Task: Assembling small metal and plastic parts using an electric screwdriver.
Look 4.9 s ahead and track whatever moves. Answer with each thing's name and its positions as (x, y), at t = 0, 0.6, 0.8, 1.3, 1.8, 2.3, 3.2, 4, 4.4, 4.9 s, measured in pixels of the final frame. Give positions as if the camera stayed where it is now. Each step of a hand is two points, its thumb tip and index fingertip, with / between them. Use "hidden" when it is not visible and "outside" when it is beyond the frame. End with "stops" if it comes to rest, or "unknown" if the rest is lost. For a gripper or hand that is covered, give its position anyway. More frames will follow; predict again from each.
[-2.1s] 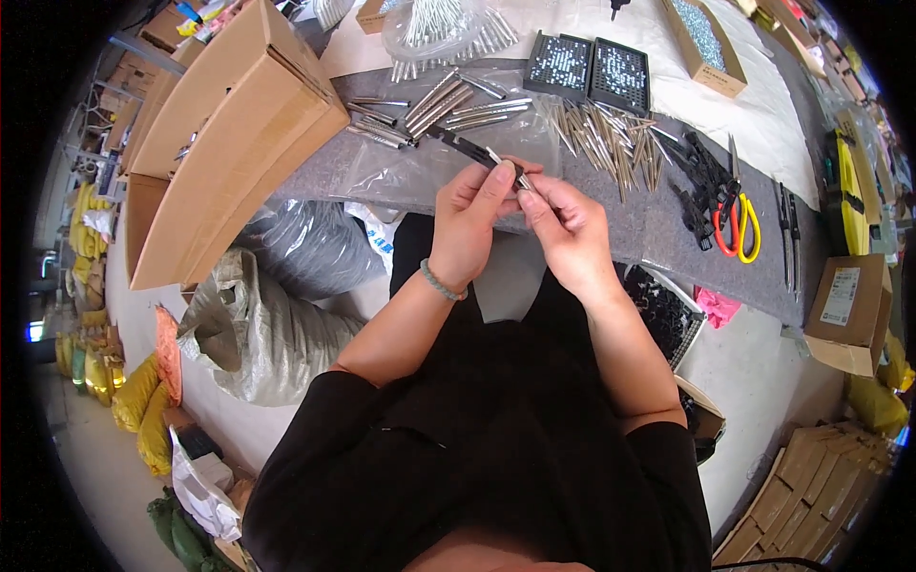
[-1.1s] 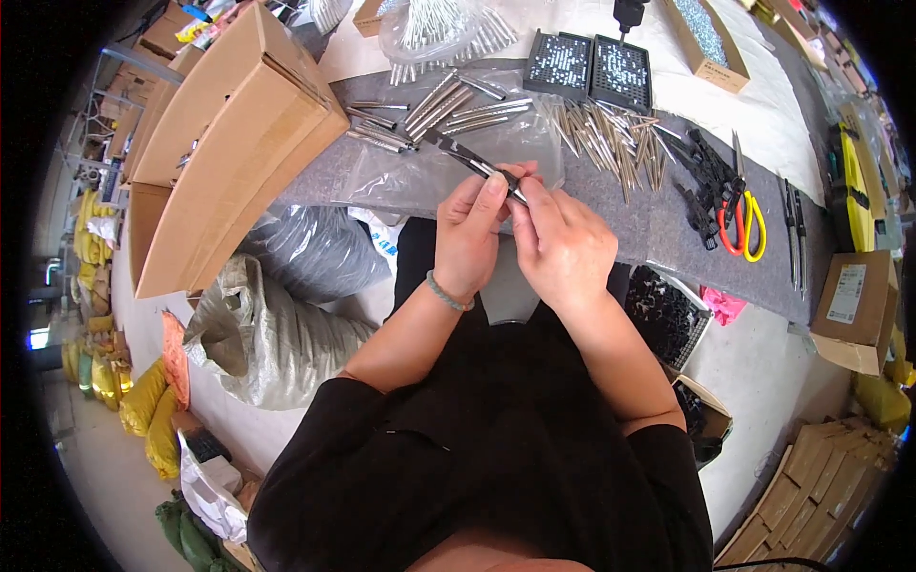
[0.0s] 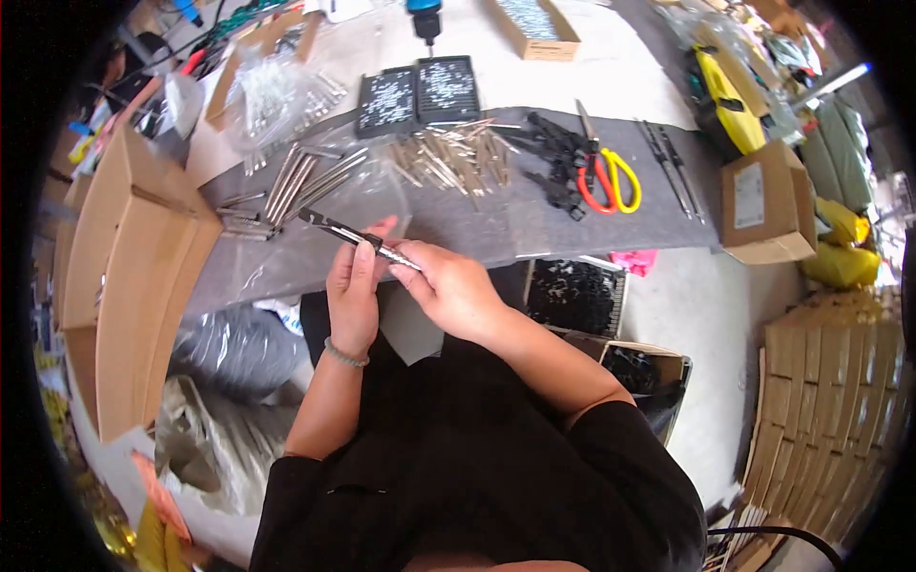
metal tube assembly with black plastic end: (361, 239) (672, 170) stops
pair of thin metal rods: hidden hidden hidden hidden hidden (306, 100) (307, 97) (437, 188) (444, 186) (398, 222)
perforated steel tube: hidden hidden hidden hidden hidden hidden hidden hidden (315, 183) (325, 216)
black plastic part: hidden hidden (597, 139) (358, 132) hidden hidden hidden hidden hidden hidden
left hand: (362, 246)/(384, 225) (510, 358)/(513, 363) (489, 434)/(471, 435) (277, 184)/(278, 168) (290, 155)/(265, 149) (292, 158)/(277, 156) (280, 121)/(287, 115) (355, 207)/(361, 195) (327, 190)/(328, 187) (334, 229)/(329, 204)
right hand: (404, 266)/(406, 247) (641, 158)/(659, 136) (580, 139)/(591, 117) (383, 136)/(360, 115) (321, 110)/(323, 110) (299, 119)/(312, 112) (318, 100)/(319, 111) (454, 211)/(449, 208) (463, 211)/(460, 207) (426, 247)/(425, 233)

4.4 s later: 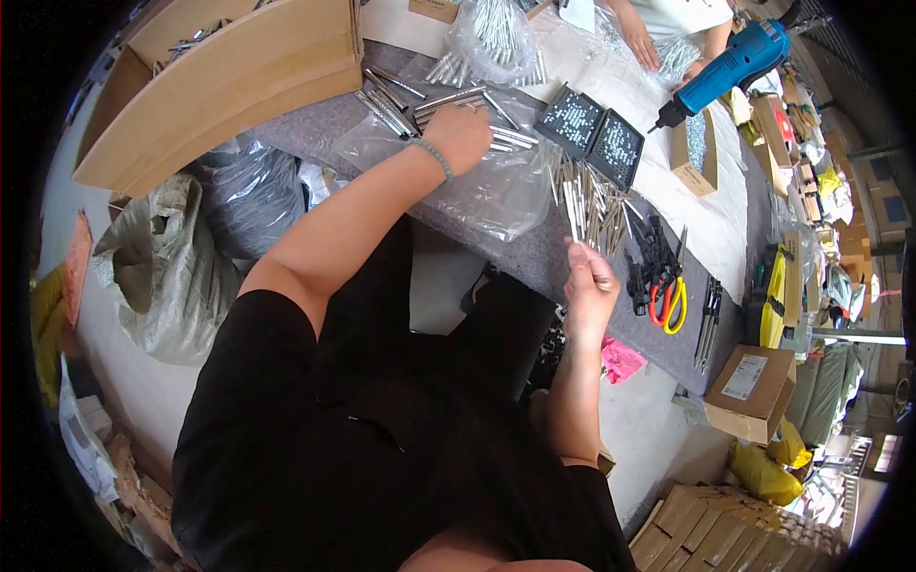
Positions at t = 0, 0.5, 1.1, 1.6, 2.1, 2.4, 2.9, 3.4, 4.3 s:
pair of thin metal rods: (572, 219) (538, 221) (528, 227) (534, 214) (522, 207) (513, 198) (509, 179) (507, 198) (479, 234)
perforated steel tube: (465, 126) (483, 166) (472, 174) (513, 174) (509, 189) (515, 199) (530, 216) (518, 214) (510, 257)
left hand: (470, 140)/(472, 139) (486, 183)/(492, 159) (453, 180)/(471, 163) (487, 193)/(496, 175) (520, 193)/(526, 189) (522, 193)/(528, 194) (511, 179)/(526, 172) (478, 149)/(511, 153) (492, 240)/(506, 237)
right hand: (574, 248)/(569, 242) (546, 256)/(551, 245) (547, 257)/(552, 245) (533, 230)/(533, 218) (526, 235)/(542, 199) (548, 252)/(556, 241) (537, 248)/(545, 241) (530, 252)/(538, 238) (536, 299)/(549, 284)

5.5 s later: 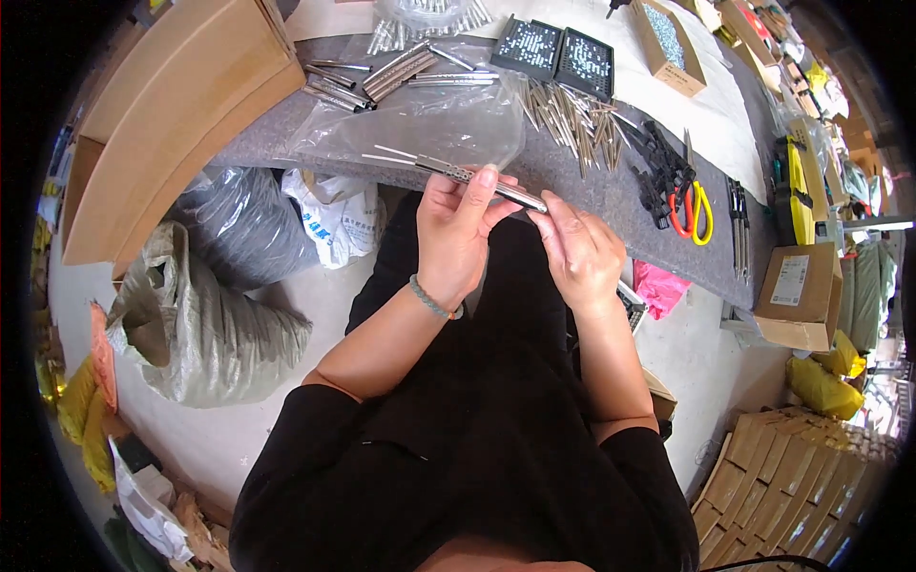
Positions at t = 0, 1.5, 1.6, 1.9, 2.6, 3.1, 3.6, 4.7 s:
pair of thin metal rods: (451, 173) (482, 149) stops
perforated steel tube: (492, 187) (506, 154) (505, 154) (502, 155) (503, 155) (504, 155) (503, 153) (497, 153)
left hand: (482, 173)/(485, 168) (527, 169)/(529, 154) stops
right hand: (532, 216)/(545, 193) (556, 173)/(560, 161) (552, 173)/(557, 161) (555, 174)/(560, 163) (566, 179)/(570, 164) (550, 172)/(553, 156) stops

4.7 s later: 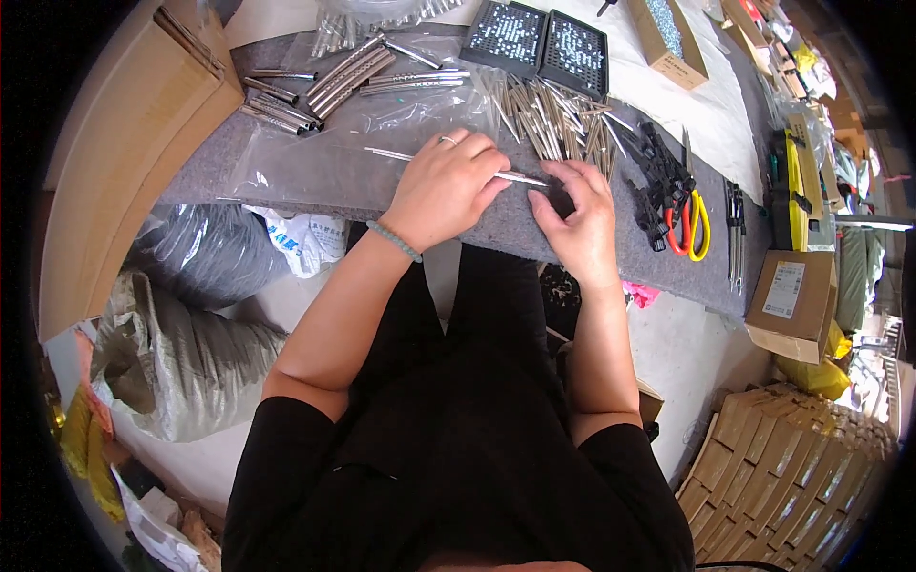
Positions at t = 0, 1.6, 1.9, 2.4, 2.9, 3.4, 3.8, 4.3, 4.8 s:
blue electric screwdriver: (607, 4) hidden outside outside outside outside outside outside outside

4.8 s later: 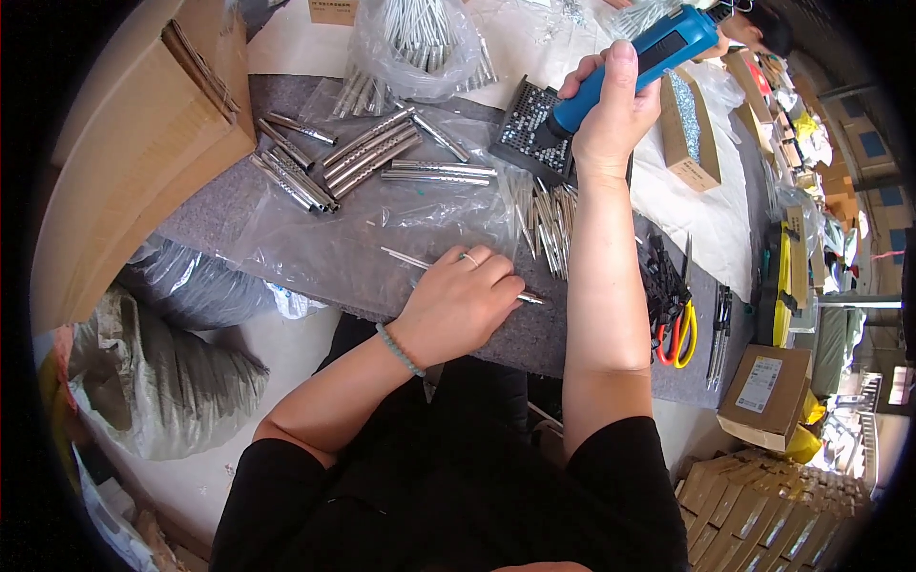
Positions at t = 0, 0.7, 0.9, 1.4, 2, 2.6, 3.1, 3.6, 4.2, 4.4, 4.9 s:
blue electric screwdriver: (631, 71) (678, 124) (690, 229) (675, 257) (666, 253) (669, 242) (738, 133) (702, 126) (730, 148) (731, 163) (750, 195)
left hand: (511, 307)/(513, 291) (510, 305)/(513, 292) (514, 297)/(515, 283) (511, 299)/(513, 285) (508, 300)/(511, 285) (512, 293)/(514, 280) (508, 302)/(511, 288) (510, 304)/(512, 290) (546, 254)/(557, 212) (542, 253)/(540, 235) (543, 271)/(532, 247)
right hand: (617, 46)/(605, 58) (709, 91)/(659, 91) (725, 212)/(664, 190) (691, 267)/(646, 218) (675, 285)/(618, 217) (665, 288)/(605, 212) (752, 110)/(733, 109) (705, 110)/(683, 110) (784, 135)/(705, 99) (796, 152)/(700, 103) (835, 205)/(727, 126)

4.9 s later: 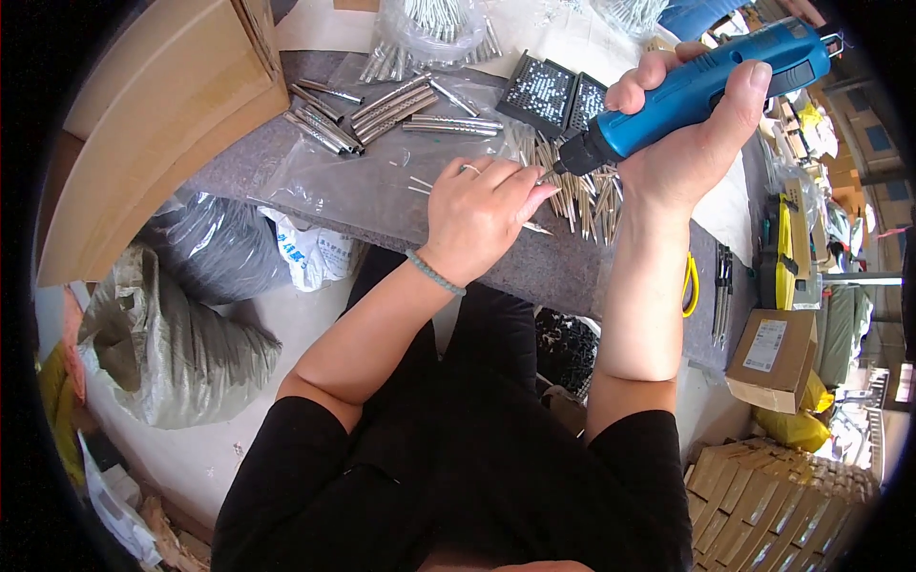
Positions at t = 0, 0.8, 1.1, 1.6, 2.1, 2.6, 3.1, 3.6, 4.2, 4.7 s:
blue electric screwdriver: (697, 93) (700, 100) (690, 128) (668, 145) (654, 145) (653, 151) (633, 139) (649, 38) (639, 20) (639, 20)
black plastic part: hidden hidden hidden hidden hidden hidden hidden hidden (646, 202) (669, 182)
left hand: (545, 197)/(534, 176) (548, 197)/(538, 178) (514, 228)/(517, 211) (517, 227)/(523, 211) (516, 229)/(521, 216) (515, 232)/(521, 219) (518, 232)/(520, 221) (510, 218)/(515, 204) (459, 230)/(463, 215) (406, 204)/(409, 192)
right hand: (762, 81)/(673, 50) (771, 97)/(678, 53) (722, 123)/(657, 94) (680, 141)/(630, 123) (658, 135)/(616, 123) (652, 151)/(611, 125) (624, 147)/(591, 119) outside (639, 219)/(664, 189) (665, 206)/(679, 193)

